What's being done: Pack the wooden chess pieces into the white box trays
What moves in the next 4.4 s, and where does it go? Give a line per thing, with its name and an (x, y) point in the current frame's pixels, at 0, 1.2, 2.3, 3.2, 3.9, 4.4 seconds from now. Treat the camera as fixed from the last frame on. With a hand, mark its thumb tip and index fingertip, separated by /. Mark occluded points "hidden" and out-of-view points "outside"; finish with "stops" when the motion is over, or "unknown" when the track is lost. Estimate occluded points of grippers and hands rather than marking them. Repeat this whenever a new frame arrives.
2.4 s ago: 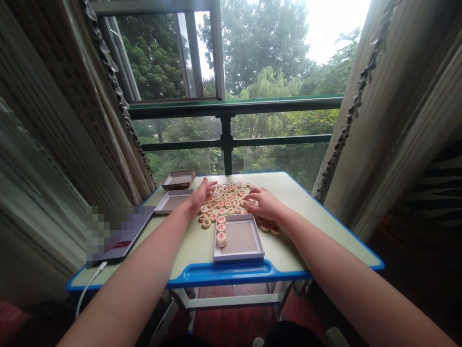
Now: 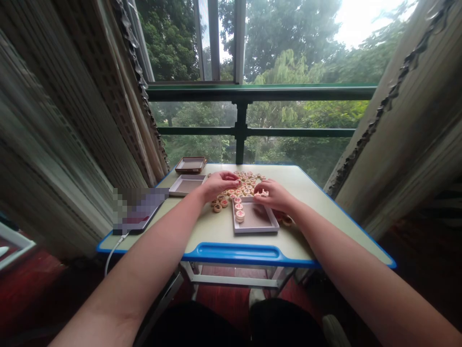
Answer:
round wooden chess piece with red chariot character: (257, 196) (249, 218) (244, 223) (239, 224) stops
left hand: (241, 184)/(239, 180) (235, 189)/(235, 192) stops
right hand: (254, 196)/(255, 195) (253, 219)/(250, 215) (248, 225)/(248, 223) (251, 217)/(246, 221) (250, 207)/(242, 206) (255, 195)/(252, 196)

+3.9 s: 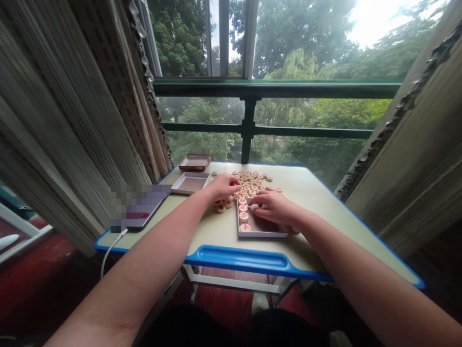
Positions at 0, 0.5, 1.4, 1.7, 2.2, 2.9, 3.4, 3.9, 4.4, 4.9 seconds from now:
left hand: (241, 188)/(240, 190) (238, 188)/(238, 191) (236, 191)/(239, 192) (236, 191)/(239, 192) (236, 192)/(239, 190) (234, 189)/(238, 191) (235, 189)/(238, 191) (231, 184)/(237, 186) (232, 180)/(231, 180) (237, 191)/(239, 192)
right hand: (256, 209)/(248, 207) (262, 197)/(258, 198) (276, 191)/(270, 193) (273, 192)/(268, 193) (284, 191)/(278, 187) (272, 193)/(262, 200) (263, 195)/(260, 195) (264, 194)/(260, 195) (271, 188)/(273, 189) (274, 193)/(274, 198)

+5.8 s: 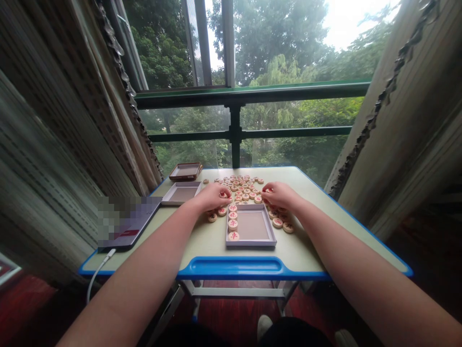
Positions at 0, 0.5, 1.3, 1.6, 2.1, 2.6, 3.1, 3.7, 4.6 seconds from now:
left hand: (232, 201)/(230, 198) (222, 212)/(226, 207) (232, 185)/(230, 183) (231, 177)/(229, 181) (229, 187)/(227, 188) (225, 195)/(218, 201) (235, 195)/(237, 195) (240, 198)/(243, 201) (234, 198)/(233, 199)
right hand: (264, 195)/(263, 197) (264, 195)/(264, 198) (264, 194)/(263, 194) (263, 194)/(263, 194) (263, 194)/(263, 194) (263, 194)/(263, 194) (262, 193)/(263, 192) (262, 194)/(263, 192) (269, 188)/(265, 181)

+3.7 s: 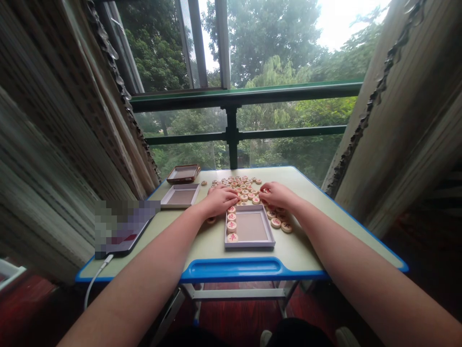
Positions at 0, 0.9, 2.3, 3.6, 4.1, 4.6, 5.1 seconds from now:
left hand: (238, 199)/(241, 202) (232, 199)/(231, 200) (230, 197)/(230, 198) (224, 191)/(228, 193) (208, 191)/(215, 185) stops
right hand: (260, 195)/(261, 193) (267, 189)/(263, 181) (270, 193)/(262, 188) (257, 198)/(257, 198) (265, 196)/(252, 196) (265, 194)/(255, 196) (261, 197)/(252, 198)

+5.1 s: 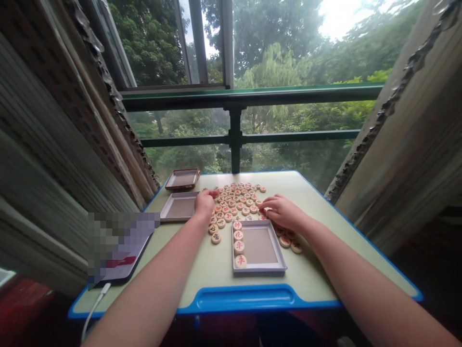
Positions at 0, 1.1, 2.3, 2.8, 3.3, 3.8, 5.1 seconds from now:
round wooden chess piece with red horse character: hidden (279, 217) (253, 237) (252, 240) (240, 257) stops
left hand: (212, 200)/(218, 192) (244, 208)/(245, 212) (240, 209)/(240, 212) (240, 211)/(238, 215) (241, 213)/(238, 212) (240, 213)/(237, 214) (231, 204)/(231, 196)
right hand: (267, 210)/(257, 210) (279, 218)/(276, 213) (254, 240)/(251, 235) (255, 246)/(253, 239) (245, 271)/(241, 257) (241, 270)/(238, 260) (270, 201)/(263, 200)

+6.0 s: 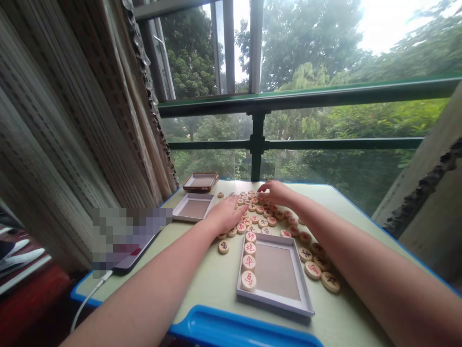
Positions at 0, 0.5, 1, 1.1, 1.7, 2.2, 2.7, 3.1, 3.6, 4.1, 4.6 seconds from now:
round wooden chess piece: hidden hidden hidden hidden hidden hidden hidden (263, 219) (268, 222) (271, 229) (269, 254)
left hand: (247, 205)/(241, 195) (227, 208)/(238, 201) (227, 205)/(235, 198) (228, 204)/(235, 198) (230, 206)/(235, 198) (235, 208)/(245, 206) (237, 208)/(246, 209) (238, 208)/(246, 209) (239, 208)/(249, 210) (240, 213)/(250, 215) (242, 224)/(252, 233)
right hand: (259, 194)/(258, 193) (250, 200)/(249, 199) (251, 205)/(253, 203) (250, 206)/(254, 203) (249, 200)/(249, 195) (255, 194)/(256, 194) unknown

